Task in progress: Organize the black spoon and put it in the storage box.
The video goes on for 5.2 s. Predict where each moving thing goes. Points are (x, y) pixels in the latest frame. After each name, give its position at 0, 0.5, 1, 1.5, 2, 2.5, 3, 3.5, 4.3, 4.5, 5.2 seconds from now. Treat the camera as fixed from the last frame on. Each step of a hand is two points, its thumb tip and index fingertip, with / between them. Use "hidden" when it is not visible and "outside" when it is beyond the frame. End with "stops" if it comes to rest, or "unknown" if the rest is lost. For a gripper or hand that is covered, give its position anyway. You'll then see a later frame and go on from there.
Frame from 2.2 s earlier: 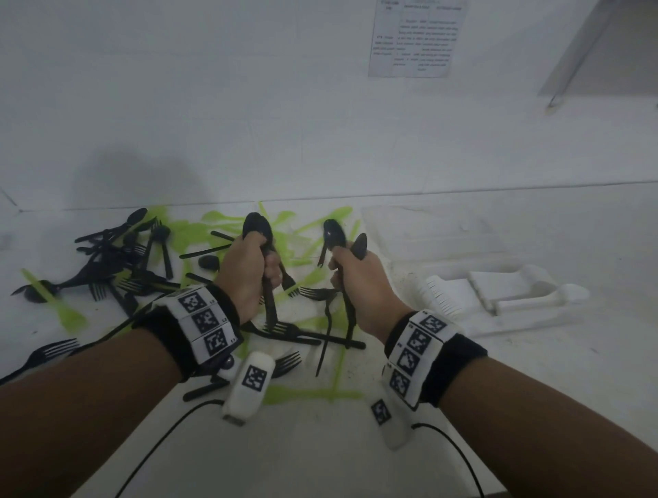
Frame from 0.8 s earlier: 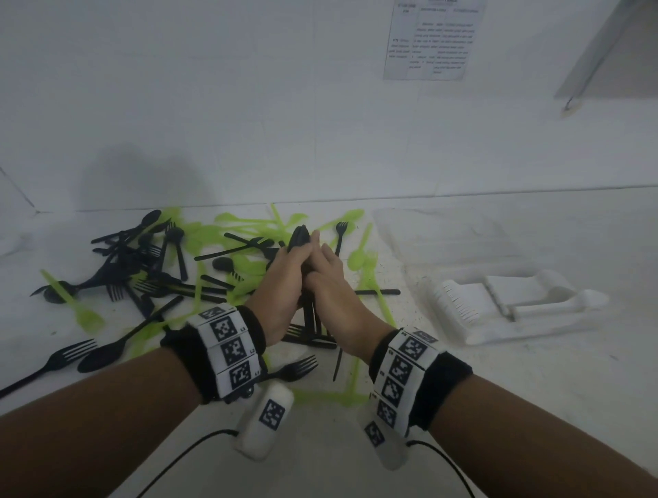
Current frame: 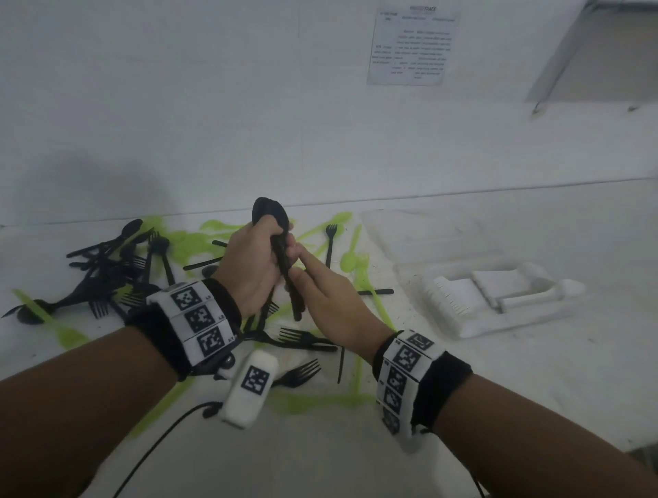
stack of black plastic spoons: (280, 252) (280, 252) (344, 246) (412, 222) (404, 225) (398, 239) (396, 235) (398, 234) (416, 230) stops
left hand: (280, 231)/(288, 227) (270, 236)/(287, 236) (319, 249)/(332, 239) (408, 219)/(417, 215) (410, 223)/(406, 218) (406, 228)/(405, 222) (404, 224)/(405, 218) (407, 219)/(403, 215) (230, 262)/(209, 273) (145, 317)/(124, 331) (36, 370)/(31, 368)
right hand: (293, 267)/(282, 249) (282, 284)/(289, 293) (369, 250)/(368, 245) (451, 221)/(450, 222) (442, 221)/(441, 218) (438, 232)/(436, 222) (433, 213)/(433, 215) (429, 216)/(432, 218) (261, 246)/(262, 232) (187, 294)/(201, 271) (100, 310)/(105, 307)

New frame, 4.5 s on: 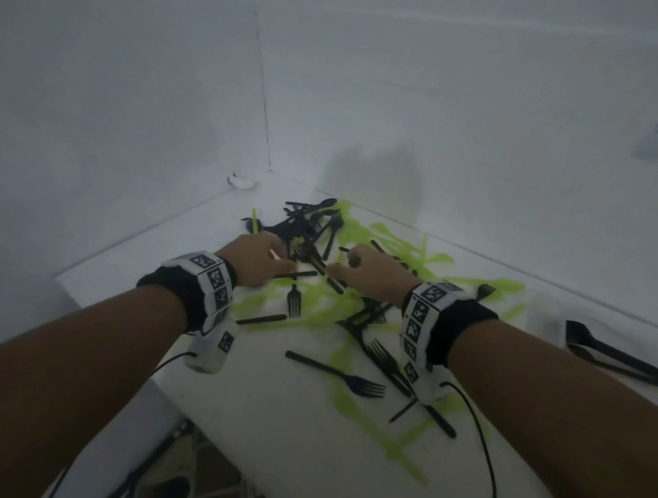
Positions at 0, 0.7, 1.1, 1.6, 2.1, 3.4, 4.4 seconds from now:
bunch of black plastic spoons: hidden (274, 278) (273, 275) (217, 200) (263, 191) (270, 194) (283, 207)
bunch of black plastic spoons: hidden hidden hidden (262, 231) (308, 210) (317, 210) (319, 181)
left hand: (297, 262)/(282, 263) (236, 256)/(236, 254) (249, 265)/(238, 261) (211, 180)/(213, 181) (263, 182)/(270, 180) (268, 199)/(268, 193) (277, 205)/(284, 209)
right hand: (328, 264)/(349, 255) (281, 244)/(285, 244) (281, 238)/(286, 229) (273, 230)/(274, 231) (306, 215)/(309, 232) (307, 222)/(319, 231) (304, 179)/(303, 188)

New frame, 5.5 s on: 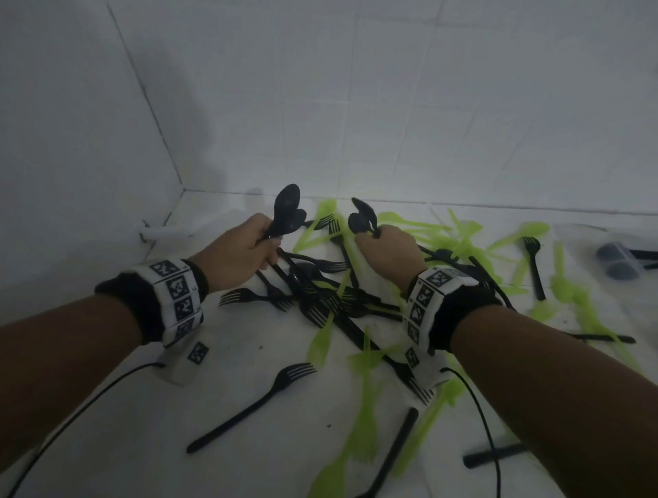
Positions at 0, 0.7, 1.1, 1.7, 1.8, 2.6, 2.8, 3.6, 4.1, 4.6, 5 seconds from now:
bunch of black plastic spoons: (280, 224) (275, 267) (294, 277) (232, 230) (234, 240) (271, 237) (269, 242) (275, 238) (243, 262) (292, 303) (315, 320)
bunch of black plastic spoons: (366, 224) (326, 249) (321, 254) (317, 258) (324, 251) (335, 220) (353, 221) (356, 219) (315, 275) (389, 254) (358, 277)
left hand: (276, 240)/(275, 241) (259, 274)/(267, 271) (273, 278)/(274, 272) (229, 248)/(242, 251) (245, 252)/(241, 263) (305, 254)/(303, 263) (287, 241)/(288, 248) (306, 251)/(296, 261) (250, 278)/(247, 273) (295, 314)/(287, 328) (306, 330)/(324, 314)
right hand: (359, 236)/(371, 252) (326, 271)/(337, 275) (326, 272)/(337, 276) (322, 281)/(336, 278) (323, 274)/(337, 273) (301, 234)/(302, 245) (327, 241)/(330, 246) (320, 229)/(320, 239) (316, 301)/(330, 268) (375, 269)/(384, 287) (360, 308)/(369, 297)

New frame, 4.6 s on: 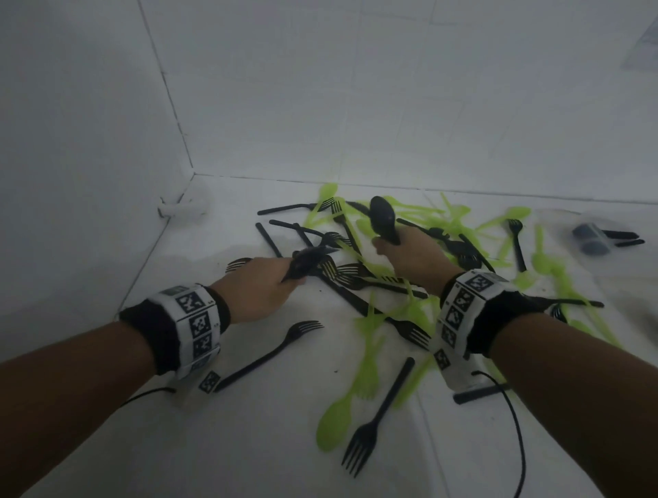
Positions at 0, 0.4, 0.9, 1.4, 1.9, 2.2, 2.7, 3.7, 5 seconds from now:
bunch of black plastic spoons: (301, 266) (321, 284) (328, 246) (340, 236) (368, 221) (371, 224) (380, 231) (471, 237) (323, 230)
bunch of black plastic spoons: (387, 226) (359, 249) (401, 215) (421, 220) (429, 223) (408, 237) (486, 192) (538, 256) (397, 243)
left hand: (304, 275)/(297, 289) (313, 291)/(329, 279) (340, 256)/(323, 264) (342, 251)/(339, 262) (367, 236)/(368, 244) (371, 238)/(374, 244) (384, 245)/(381, 255) (458, 251)/(455, 239) (336, 248)/(332, 234)
right hand: (374, 239)/(382, 256) (361, 276)/(368, 268) (394, 235)/(403, 244) (422, 240)/(426, 250) (427, 243)/(436, 250) (412, 257)/(426, 257) (478, 185)/(465, 198) (527, 262)/(524, 262) (397, 263)/(406, 267)

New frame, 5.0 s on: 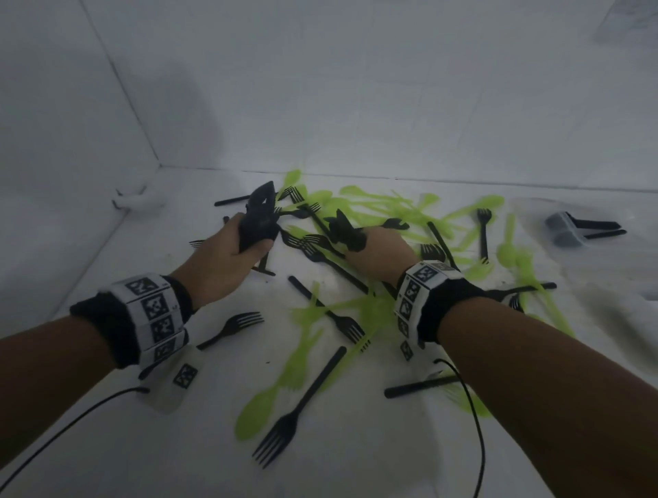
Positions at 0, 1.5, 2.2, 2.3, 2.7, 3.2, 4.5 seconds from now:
bunch of black plastic spoons: (257, 221) (298, 225) (420, 220) (427, 211) (495, 228) (488, 246) (476, 248)
bunch of black plastic spoons: (347, 234) (418, 196) (485, 293) (543, 275) (574, 257) (560, 265) (546, 240)
left hand: (271, 238)/(269, 224) (312, 247)/(310, 237) (436, 244)/(440, 249) (448, 231)/(447, 232) (516, 246)/(507, 244) (515, 255)/(495, 261) (495, 256)/(480, 276)
right hand: (349, 254)/(357, 258) (396, 204)/(394, 205) (460, 306)/(463, 303) (515, 273)/(507, 281) (558, 263)/(551, 272) (544, 261)/(538, 260) (538, 229)/(521, 230)

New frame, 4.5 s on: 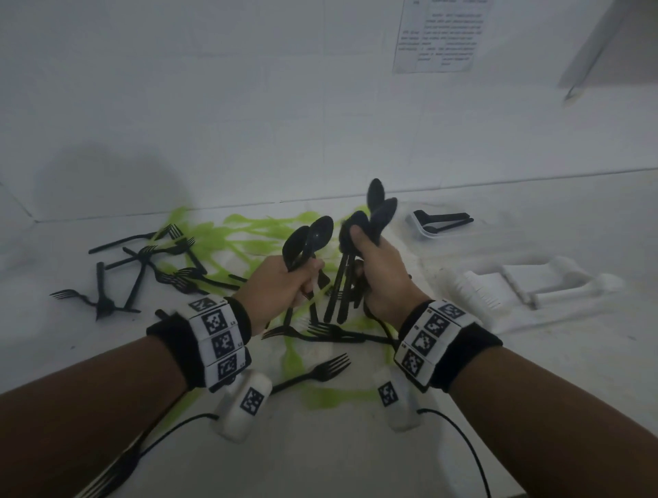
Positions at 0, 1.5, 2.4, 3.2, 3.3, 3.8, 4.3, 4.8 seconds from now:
bunch of black plastic spoons: (304, 255) (309, 264) (298, 264) (280, 256) (278, 257) (293, 258) (294, 265) (292, 271)
bunch of black plastic spoons: (365, 238) (344, 243) (346, 246) (360, 255) (352, 256) (312, 242) hidden hidden
left hand: (318, 259)/(316, 279) (317, 251)/(326, 241) (300, 240)/(302, 228) (290, 229)/(283, 225) (289, 228)/(281, 224) (286, 236)/(293, 230) (288, 224)/(293, 230) (292, 234)/(290, 227)
right hand: (355, 230)/(345, 233) (329, 240)/(318, 240) (341, 228)/(332, 237) (343, 240)/(343, 243) (338, 239)/(347, 239) (322, 247)/(304, 239) (303, 250)/(286, 244) (290, 258)/(289, 253)

